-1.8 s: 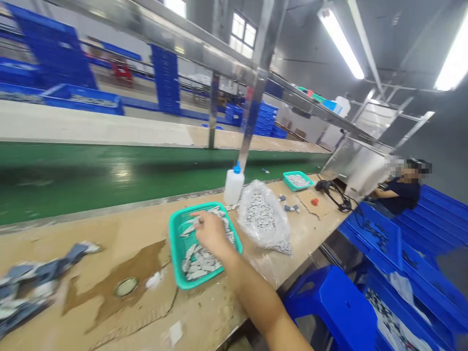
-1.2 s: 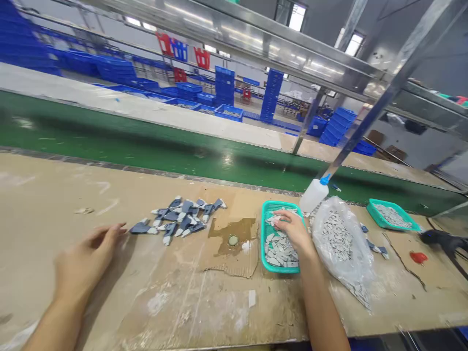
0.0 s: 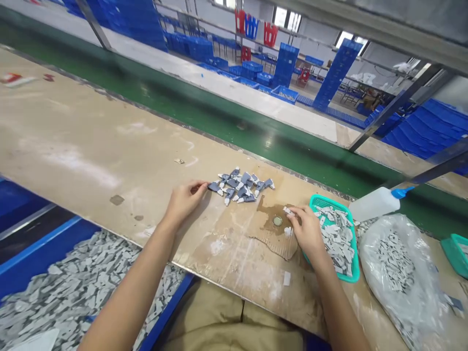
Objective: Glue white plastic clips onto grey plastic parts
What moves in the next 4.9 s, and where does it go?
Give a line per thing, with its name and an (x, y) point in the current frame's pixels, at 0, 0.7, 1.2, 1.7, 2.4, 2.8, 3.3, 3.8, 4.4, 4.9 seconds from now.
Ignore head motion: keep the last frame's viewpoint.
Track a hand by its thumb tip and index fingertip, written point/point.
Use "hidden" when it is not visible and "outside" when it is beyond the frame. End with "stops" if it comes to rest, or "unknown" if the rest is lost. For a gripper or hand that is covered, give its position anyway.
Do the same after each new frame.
white plastic clip: (288, 211) (278, 218) (274, 219) (274, 219) (276, 218) (277, 217) (276, 216) (276, 216) (276, 216) (293, 204)
grey plastic part with white tip: (388, 193) (388, 193) (388, 193) (388, 193) (388, 193) (388, 193) (388, 193) (320, 170) (282, 170) (282, 204)
left hand: (207, 186)/(209, 186) (206, 185)/(208, 185) (205, 187)/(208, 185) (205, 188)/(209, 185) (202, 185)/(206, 183) (251, 169)/(254, 168) (323, 170)/(319, 166) (317, 168)/(315, 167) (285, 169)/(282, 168) (282, 211)/(282, 202)
right hand: (289, 214)/(283, 211) (281, 222)/(277, 221) (277, 223)/(275, 222) (277, 223)/(275, 223) (280, 222)/(276, 220) (281, 223)/(275, 220) (282, 223)/(276, 222) (281, 225)/(276, 225) (282, 222)/(274, 218) (302, 214)/(295, 203)

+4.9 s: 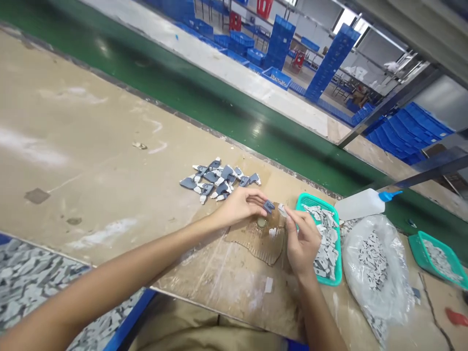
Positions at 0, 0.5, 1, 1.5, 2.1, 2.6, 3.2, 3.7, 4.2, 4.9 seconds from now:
white plastic clip: (282, 209) (274, 213) (270, 211) (268, 211) hidden hidden hidden hidden hidden hidden
grey plastic part with white tip: (269, 207) (265, 213) (264, 213) (264, 213) (259, 197) (235, 163) (204, 162) (207, 168) (209, 169) hidden
white plastic clip: hidden hidden hidden hidden hidden hidden hidden (309, 215) (287, 225) (269, 216)
left hand: (269, 216)/(270, 205) (269, 223)/(270, 212) (271, 222)/(270, 212) (267, 222)/(269, 211) (260, 195)/(265, 186) (237, 164)/(241, 150) (213, 156)/(207, 156) (215, 169)/(212, 166) (210, 149)/(207, 145) (222, 152)/(223, 144)
right hand: (291, 220)/(284, 207) (284, 222)/(276, 211) (283, 222)/(274, 212) (282, 226)/(267, 210) (305, 213)/(302, 200) (320, 215)/(316, 207) (305, 220)/(301, 217) (312, 213)/(311, 207) (294, 224)/(292, 226) (270, 220)/(269, 218)

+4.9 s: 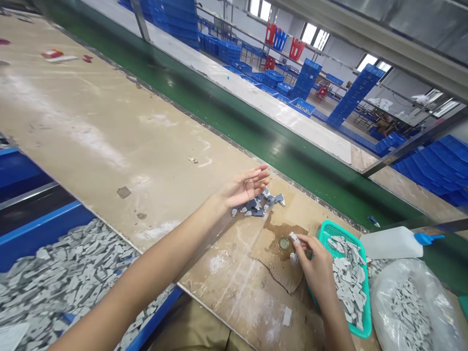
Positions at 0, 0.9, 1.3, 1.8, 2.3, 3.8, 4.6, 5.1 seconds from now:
white plastic clip: (294, 238) (291, 238) (285, 241) (284, 241) (283, 241) (287, 237) (285, 239) (314, 233)
grey plastic part with white tip: (374, 221) (374, 221) (374, 221) (374, 221) (374, 221) (316, 182) (304, 185) (291, 218)
left hand: (262, 174)/(264, 167) (280, 193)/(284, 189) (277, 189)/(280, 185) (277, 190)/(281, 188) (277, 193)/(280, 190) (319, 188)/(310, 181) (294, 178)/(297, 174) (293, 226)/(292, 215)
right hand: (295, 242)/(293, 239) (294, 246)/(289, 240) (290, 247)/(284, 244) (288, 247)/(283, 246) (287, 247)/(283, 244) (291, 245)/(285, 238) (289, 246)/(282, 242) (320, 245)/(316, 231)

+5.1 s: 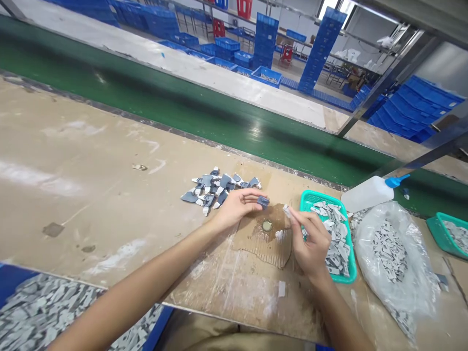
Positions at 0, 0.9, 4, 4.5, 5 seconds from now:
white plastic clip: (287, 210) (272, 216) hidden hidden hidden
grey plastic part with white tip: (263, 201) (268, 219) hidden hidden hidden
white plastic clip: hidden hidden hidden (285, 231) (278, 213)
left hand: (266, 209)/(266, 197) (272, 225)/(275, 211) (249, 192)/(251, 185) (275, 237)/(277, 244) (279, 222)/(271, 227)
right hand: (295, 219)/(287, 208) (287, 223)/(274, 213) unknown

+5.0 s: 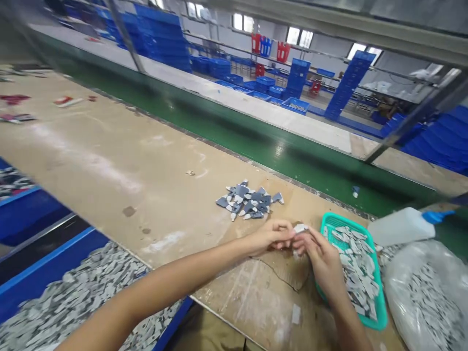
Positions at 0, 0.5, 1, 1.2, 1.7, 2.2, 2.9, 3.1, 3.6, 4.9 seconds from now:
white plastic clip: (301, 228) (312, 230) (288, 239) (285, 239) (284, 239) (289, 234) stops
grey plastic part with white tip: (355, 192) (355, 192) (355, 192) (355, 192) (355, 192) (355, 192) (320, 165) (324, 169) (293, 215) (287, 237)
left hand: (301, 237)/(292, 242) (298, 232)/(296, 237) (271, 193)/(272, 199) (272, 193)/(273, 200) (275, 197)/(273, 205) (294, 189)/(292, 194) (314, 168)/(311, 166) (309, 165)/(312, 168) (289, 220)/(284, 216) (291, 247)/(295, 240)
right hand: (304, 237)/(297, 226) (309, 233)/(302, 228) (292, 243)/(287, 242) (289, 243)/(285, 243) (287, 244)/(284, 244) (295, 239)/(287, 230) (294, 241)/(286, 234) (300, 240)/(290, 232) (297, 241)/(287, 233) (307, 246)/(292, 235)

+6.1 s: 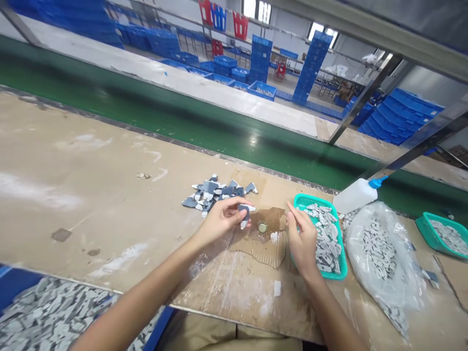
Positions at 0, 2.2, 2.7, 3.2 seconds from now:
bunch of grey and white plastic parts: (218, 194) (252, 173) outside (421, 265)
left hand: (249, 214)/(249, 208) (278, 185)/(263, 158) outside (434, 265)/(439, 270)
right hand: (290, 216)/(285, 205) (283, 173)/(272, 170) outside (458, 262)/(451, 260)

